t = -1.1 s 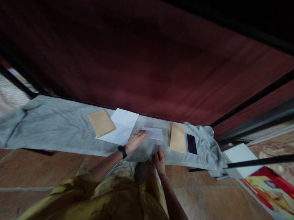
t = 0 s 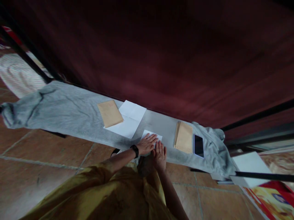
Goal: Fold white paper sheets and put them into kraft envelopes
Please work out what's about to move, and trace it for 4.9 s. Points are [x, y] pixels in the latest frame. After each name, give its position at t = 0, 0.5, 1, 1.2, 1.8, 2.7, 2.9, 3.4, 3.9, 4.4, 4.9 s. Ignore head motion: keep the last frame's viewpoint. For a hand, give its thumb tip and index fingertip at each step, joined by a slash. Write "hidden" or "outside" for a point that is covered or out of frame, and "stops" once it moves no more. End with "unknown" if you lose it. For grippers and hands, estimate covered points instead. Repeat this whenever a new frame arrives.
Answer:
left hand: [154, 146]/[158, 140] [156, 143]/[161, 139] [148, 141]/[149, 133] [147, 141]/[149, 134] [149, 144]/[149, 133] [149, 144]/[149, 133] [149, 144]/[149, 133] [152, 144]/[154, 136] [161, 148]/[164, 141] [158, 142]/[161, 136] [151, 141]/[152, 133]
right hand: [154, 151]/[156, 143] [154, 150]/[156, 143] [154, 150]/[157, 142] [154, 146]/[156, 138] [158, 144]/[161, 137] [159, 151]/[160, 144] [158, 154]/[159, 147] [158, 157]/[158, 149] stops

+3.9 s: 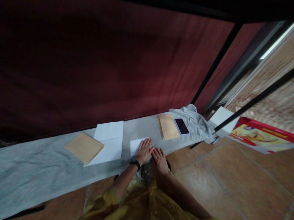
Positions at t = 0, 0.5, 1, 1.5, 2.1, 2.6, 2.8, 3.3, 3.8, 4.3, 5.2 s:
left hand: [153, 149]/[152, 141] [148, 145]/[147, 138] [141, 148]/[139, 140] [138, 152]/[134, 143] [137, 152]/[134, 143] [137, 152]/[134, 143] [137, 152]/[134, 143] [143, 149]/[143, 142] [141, 148]/[142, 140] [139, 149]/[136, 141] [137, 150]/[133, 144]
right hand: [153, 159]/[150, 151] [153, 159]/[151, 150] [154, 159]/[151, 150] [153, 159]/[151, 151] [143, 156]/[141, 148] [146, 151]/[146, 143] [147, 150]/[147, 142] [145, 148]/[146, 142] [141, 146]/[141, 139] [147, 145]/[147, 138] [151, 146]/[151, 139]

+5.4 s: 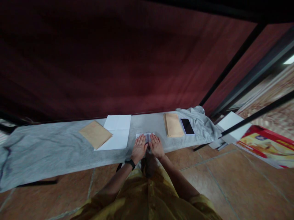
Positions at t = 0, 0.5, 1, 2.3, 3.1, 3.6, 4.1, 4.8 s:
left hand: [146, 145]/[145, 137] [147, 148]/[145, 140] [144, 150]/[142, 141] [155, 145]/[154, 137] [154, 142]/[154, 135] [149, 143]/[148, 136] [148, 145]/[147, 137] unknown
right hand: [150, 143]/[150, 136] [150, 147]/[150, 140] [153, 148]/[153, 140] stops

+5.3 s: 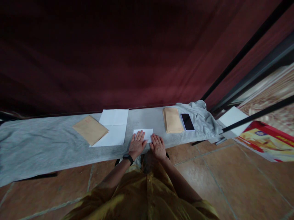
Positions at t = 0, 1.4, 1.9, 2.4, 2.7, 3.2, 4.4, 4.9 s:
folded white paper sheet: [144, 136] [144, 136] [143, 137] [143, 138] [146, 136] [152, 135] [152, 131] [152, 131]
kraft envelope: [90, 130] [90, 130] [90, 130] [90, 130] [90, 130] [90, 130] [121, 141] [132, 143]
left hand: [146, 141]/[145, 133] [145, 142]/[142, 134] [141, 139]/[137, 133] [139, 137]/[137, 136] [138, 132]/[137, 134] [96, 138]/[87, 139] [134, 150]/[132, 150] [140, 153]/[138, 153]
right hand: [151, 145]/[151, 136] [151, 140]/[151, 132] [151, 140]/[152, 133] [150, 142]/[151, 134] [148, 140]/[147, 134] [154, 135]/[155, 135] [142, 144]/[141, 146] [145, 148]/[144, 147]

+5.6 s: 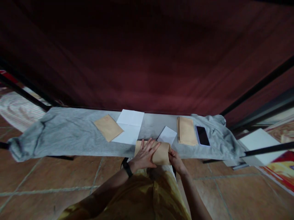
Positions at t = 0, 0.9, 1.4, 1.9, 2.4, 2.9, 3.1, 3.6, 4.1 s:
folded white paper sheet: [168, 136] [168, 136] [168, 136] [166, 137] [167, 134] [163, 146] [163, 147] hidden hidden
kraft envelope: [152, 152] [150, 154] [147, 151] [134, 153] [134, 150] [136, 150] [139, 149] [145, 149] [147, 147]
left hand: [155, 166]/[159, 144] [153, 164]/[161, 148] [148, 160]/[152, 143] [137, 159]/[138, 143] [138, 157]/[137, 141] [139, 158]/[139, 141] [141, 158]/[142, 140] [146, 157]/[148, 140] [147, 155]/[150, 139]
right hand: [165, 153]/[162, 150] [165, 154]/[163, 155] [170, 141]/[168, 142] [166, 130]/[168, 127] [173, 133]/[172, 134] [171, 145]/[171, 147] [168, 146]/[167, 147] [161, 148]/[158, 148] [161, 145]/[162, 143]

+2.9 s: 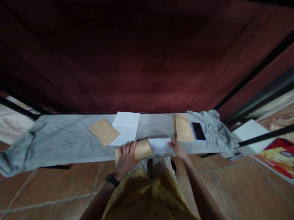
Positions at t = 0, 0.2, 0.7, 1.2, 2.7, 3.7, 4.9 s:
kraft envelope: [134, 152] [136, 151] [141, 150] [144, 148] [153, 133] stops
left hand: [137, 159]/[136, 142] [139, 159]/[139, 142] [144, 158]/[145, 141] [145, 156]/[147, 140] [149, 139]/[148, 131] [156, 133]/[158, 126] [153, 149]/[157, 145]
right hand: [168, 144]/[168, 145] [165, 144]/[165, 146] [158, 148]/[155, 148] [159, 145]/[160, 142] [163, 142]/[161, 136] [156, 144]/[155, 137] [159, 143]/[156, 138]

